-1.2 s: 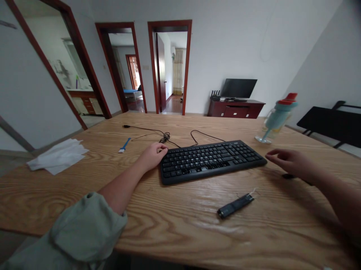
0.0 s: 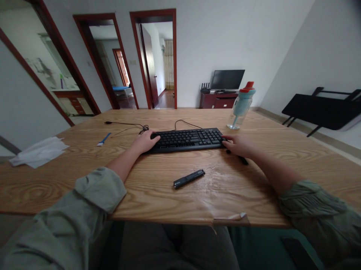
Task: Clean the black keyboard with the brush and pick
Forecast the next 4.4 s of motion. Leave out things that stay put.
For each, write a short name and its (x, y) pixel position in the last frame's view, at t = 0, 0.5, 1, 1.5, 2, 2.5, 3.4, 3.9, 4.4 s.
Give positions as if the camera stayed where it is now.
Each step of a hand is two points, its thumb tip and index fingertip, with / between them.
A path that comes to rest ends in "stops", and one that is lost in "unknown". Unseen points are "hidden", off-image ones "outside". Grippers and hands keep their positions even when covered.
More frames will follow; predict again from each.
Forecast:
long black spacebar keycap: (241, 158) (241, 158) (242, 152) (179, 138) (170, 148) (169, 152) stops
left hand: (159, 137)/(156, 133) (156, 138)/(154, 136) (163, 136)/(164, 133) (177, 145)/(179, 140) (167, 150)/(167, 148) (165, 151)/(165, 151) (160, 151)/(165, 150) stops
right hand: (224, 142)/(222, 137) (229, 140)/(228, 140) (238, 153)/(239, 154) (184, 142)/(179, 141) (177, 146)/(173, 147) (177, 149)/(173, 149) (179, 149)/(174, 150) stops

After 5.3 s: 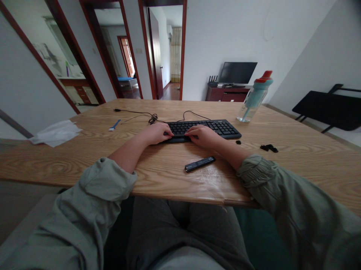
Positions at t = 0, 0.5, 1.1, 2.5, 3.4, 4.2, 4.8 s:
small black keycap: (238, 142) (238, 142) (238, 142) (203, 136) hidden hidden hidden
left hand: (170, 137)/(173, 138) (172, 139)/(172, 141) (173, 139)/(177, 136) (201, 140)/(204, 135) (159, 131)/(160, 128) (166, 139)/(165, 137) (164, 134)/(163, 135)
right hand: (191, 137)/(184, 136) (189, 141)/(185, 139) (244, 124)/(240, 124) (205, 136)/(201, 139) (210, 140)/(206, 134) (217, 137)/(213, 134) (218, 139)/(214, 138)

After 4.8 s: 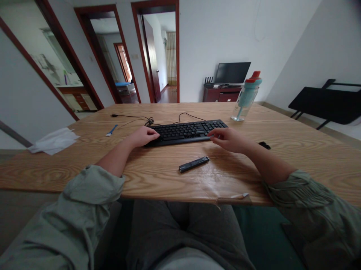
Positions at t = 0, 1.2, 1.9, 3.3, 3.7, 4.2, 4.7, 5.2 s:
right hand: (211, 139)/(208, 139) (211, 144)/(209, 144) (210, 144)/(208, 144) (221, 134)/(219, 135) stops

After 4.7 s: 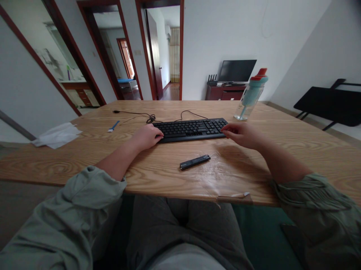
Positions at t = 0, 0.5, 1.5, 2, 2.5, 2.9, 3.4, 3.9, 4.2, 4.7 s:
small black keycap: hidden hidden (253, 140) (233, 136) (213, 131) (195, 127) (198, 132) (198, 137) stops
left hand: (162, 137)/(163, 138) (163, 137)/(161, 140) (155, 122)/(155, 122) (166, 121)/(163, 124) (167, 125)/(167, 123) (197, 132)/(197, 130) (197, 135)/(198, 131) (196, 138)/(198, 138) stops
right hand: (223, 133)/(220, 134) (223, 133)/(221, 134) (249, 143)/(246, 143) (226, 122)/(226, 126) unknown

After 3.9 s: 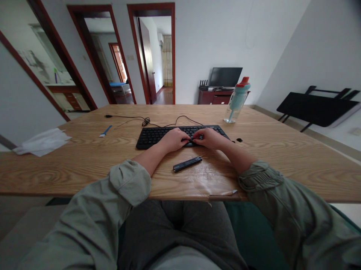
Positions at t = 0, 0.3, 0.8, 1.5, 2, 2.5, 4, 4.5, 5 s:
small black keycap: (234, 142) (234, 142) (234, 142) (234, 142) (234, 142) (234, 142) (233, 142) (219, 133) (190, 133)
left hand: (188, 141)/(191, 141) (187, 141)/(191, 143) (187, 141)/(191, 141) (184, 140)/(190, 141) (184, 140)/(191, 141) (186, 144)/(191, 145) (192, 147)/(195, 148) outside outside
right hand: (195, 140)/(192, 140) (195, 140)/(192, 140) (196, 140)/(192, 141) (195, 141)/(191, 140) (196, 142)/(191, 141) (195, 142)/(192, 143) (232, 145)/(232, 142) (215, 137)/(218, 134) (188, 136)/(189, 133)

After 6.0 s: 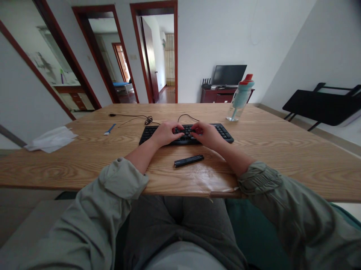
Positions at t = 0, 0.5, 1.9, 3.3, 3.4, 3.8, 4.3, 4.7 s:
small black keycap: (191, 133) (186, 139) (189, 137) hidden hidden hidden hidden hidden
left hand: (183, 134)/(183, 130) (184, 140)/(185, 138) (182, 139)/(183, 140) (177, 128)/(180, 127) (178, 129)/(180, 127) (178, 129)/(180, 128) (179, 131)/(181, 130) (179, 132)/(181, 131)
right hand: (191, 134)/(191, 131) (189, 140)/(187, 140) (192, 137)/(189, 136) (186, 139)/(182, 139) stops

